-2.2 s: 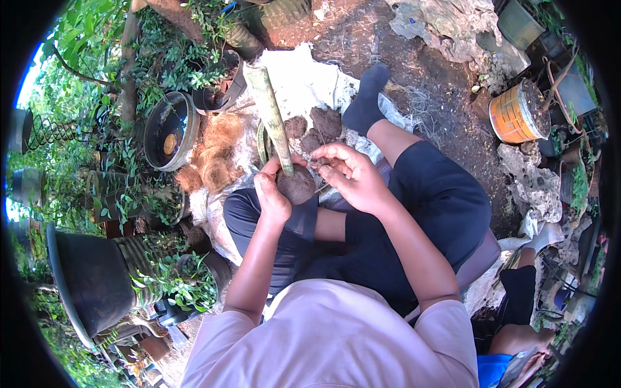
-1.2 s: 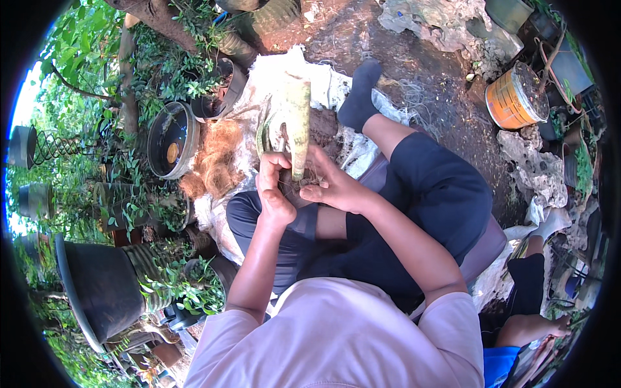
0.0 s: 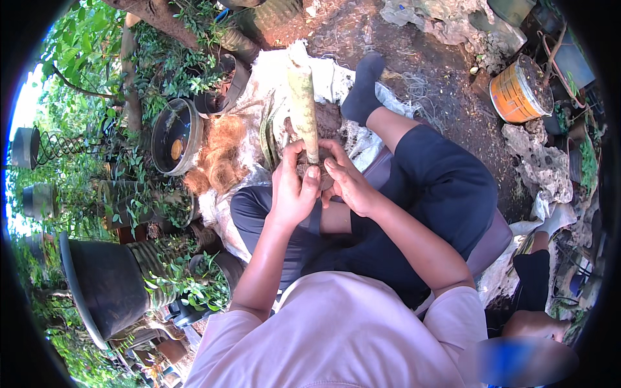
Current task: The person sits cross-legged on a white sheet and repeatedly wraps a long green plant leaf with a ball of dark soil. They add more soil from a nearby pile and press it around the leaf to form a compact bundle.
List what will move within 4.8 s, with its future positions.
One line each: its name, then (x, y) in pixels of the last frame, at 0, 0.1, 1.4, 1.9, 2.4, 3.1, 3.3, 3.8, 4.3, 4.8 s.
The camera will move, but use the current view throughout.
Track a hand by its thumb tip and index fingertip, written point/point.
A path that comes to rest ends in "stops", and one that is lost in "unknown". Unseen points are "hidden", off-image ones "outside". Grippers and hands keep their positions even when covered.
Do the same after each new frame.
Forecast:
green leaf with soil ball: (313, 165) (314, 165) (311, 173) (324, 172) (329, 174) (333, 174) (336, 169) (334, 163) stops
left hand: (320, 169)/(306, 150) (319, 168)/(307, 151) (304, 179)/(314, 160) (306, 172)/(319, 156) (313, 178)/(323, 159) (321, 167)/(330, 160) (321, 161)/(334, 155) (317, 155)/(333, 147) (306, 150)/(326, 143) (308, 158)/(327, 148)
right hand: (326, 156)/(312, 147) (324, 159)/(314, 147) (320, 174)/(314, 157) (329, 159)/(321, 157) (336, 155)/(323, 156) (340, 155)/(330, 163) (343, 152)/(331, 155) (342, 149)/(334, 147) (324, 170)/(333, 144) (317, 178)/(323, 148)

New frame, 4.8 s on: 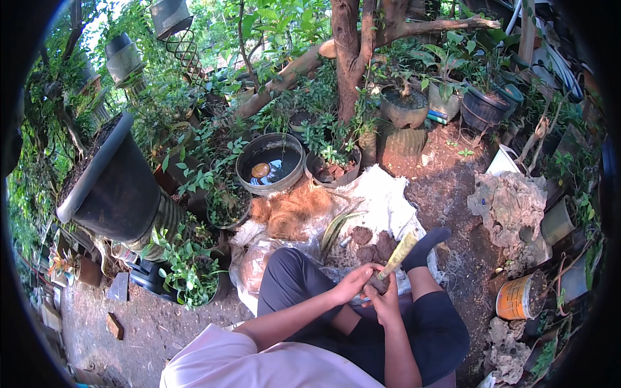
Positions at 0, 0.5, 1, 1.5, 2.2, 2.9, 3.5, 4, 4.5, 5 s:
green leaf with soil ball: (380, 280) (382, 280) (382, 280) (386, 283) (385, 285) (380, 284) (384, 293) (372, 275) (351, 268) (341, 261)
left hand: (370, 270)/(382, 271) (371, 268)/(384, 270) (372, 268)/(385, 272) (379, 275)/(387, 271) (382, 273)/(390, 273) (378, 275)/(379, 272) (383, 295)/(395, 278) (360, 280)/(366, 263) (352, 268)/(353, 259) (335, 251)/(347, 255)
right hand: (365, 285)/(379, 270) (369, 284)/(379, 270) (373, 282)/(382, 270) (377, 281)/(385, 270) (385, 280)/(386, 271) (392, 280)/(384, 270) (396, 286)/(386, 274) (388, 280)/(381, 267) (359, 288)/(363, 276) (352, 304)/(355, 295)

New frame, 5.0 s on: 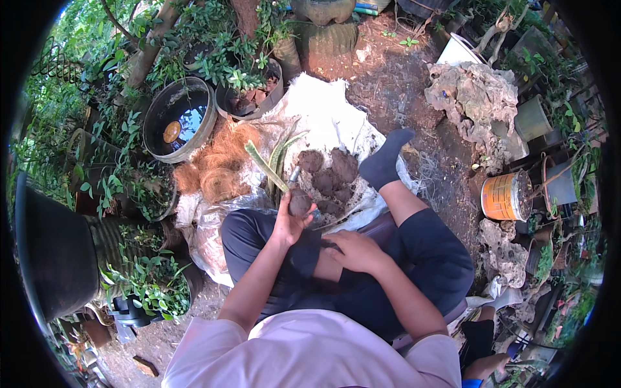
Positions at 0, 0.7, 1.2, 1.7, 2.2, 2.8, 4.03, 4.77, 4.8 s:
green leaf with soil ball: (298, 201) (308, 203) (309, 204) (307, 203) (308, 205) (309, 204) (307, 204) (308, 209) (308, 209)
small clump of dark soil: hidden hidden hidden hidden hidden hidden (351, 156) (322, 222) (324, 222)
left hand: (286, 192)/(303, 191) (305, 198)/(305, 190) (308, 199)/(307, 190) (309, 200)/(307, 191) (309, 200)/(307, 191) (309, 199)/(307, 190) (294, 193)/(307, 192) (296, 198)/(313, 201) (296, 198)/(313, 201)
right hand: (330, 251)/(328, 237) (337, 221)/(345, 205) (337, 218)/(346, 207) (337, 212)/(341, 199) (338, 218)/(335, 212) (343, 223)/(341, 222) (351, 158)/(348, 151) (316, 227)/(320, 217) (316, 227)/(321, 216)

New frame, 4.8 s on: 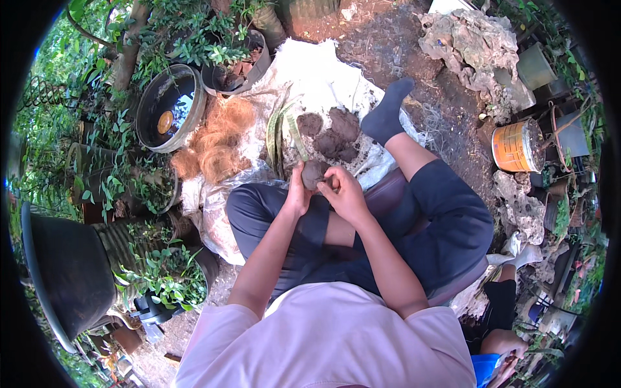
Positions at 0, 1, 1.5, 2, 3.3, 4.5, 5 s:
left hand: (298, 161)/(317, 163) (307, 165)/(317, 167) (308, 168)/(317, 165) (308, 172)/(314, 164) (310, 170)/(314, 164) (297, 162)/(313, 160) (329, 181)/(313, 161)
right hand: (323, 188)/(326, 176) (319, 178)/(319, 165) (322, 171)/(319, 165) (323, 169)/(322, 158) (324, 170)/(321, 163) (312, 179)/(324, 155) (328, 168)/(326, 155)

